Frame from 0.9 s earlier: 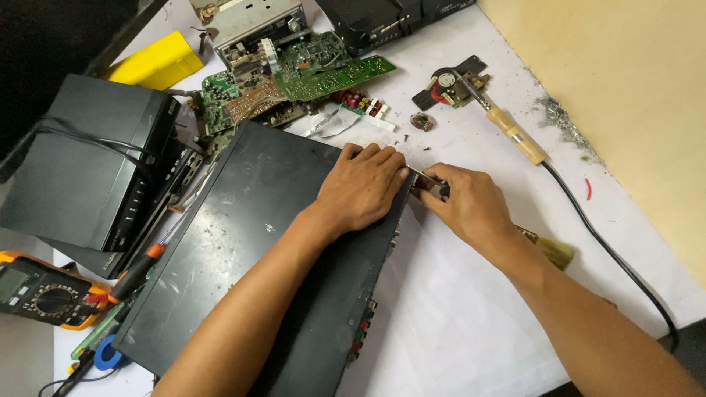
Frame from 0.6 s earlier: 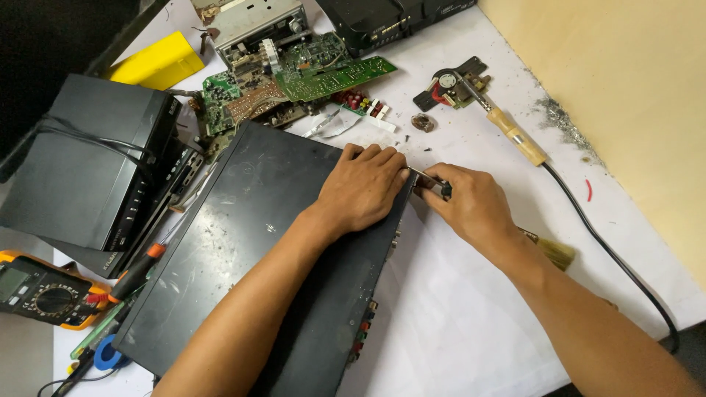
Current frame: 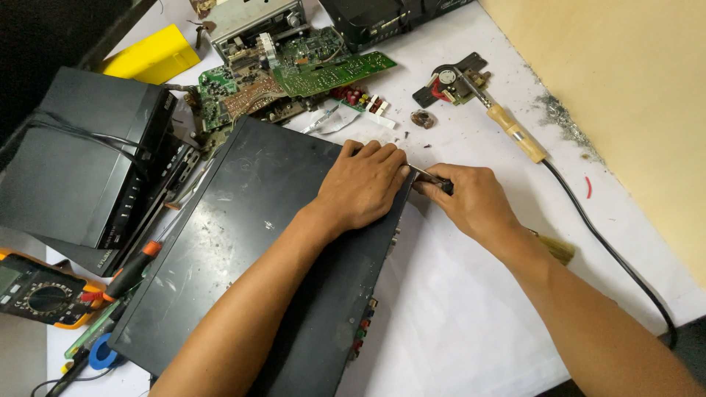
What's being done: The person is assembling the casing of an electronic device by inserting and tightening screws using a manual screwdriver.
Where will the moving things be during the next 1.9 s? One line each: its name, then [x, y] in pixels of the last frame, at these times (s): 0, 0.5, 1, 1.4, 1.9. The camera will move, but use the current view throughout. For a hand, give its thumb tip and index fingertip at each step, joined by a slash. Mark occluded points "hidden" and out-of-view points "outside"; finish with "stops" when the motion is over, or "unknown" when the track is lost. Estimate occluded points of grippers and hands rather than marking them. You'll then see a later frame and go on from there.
black-handled screwdriver: [435, 181] [435, 182] [485, 191] [493, 161] [454, 198]
paintbrush with yellow handle: [536, 237] [536, 237] [470, 199] [480, 163] [532, 207]
right hand: [423, 188]/[421, 183] [428, 186]/[424, 184] [470, 210]/[477, 196] [480, 163]/[478, 157] [451, 200]/[435, 184]

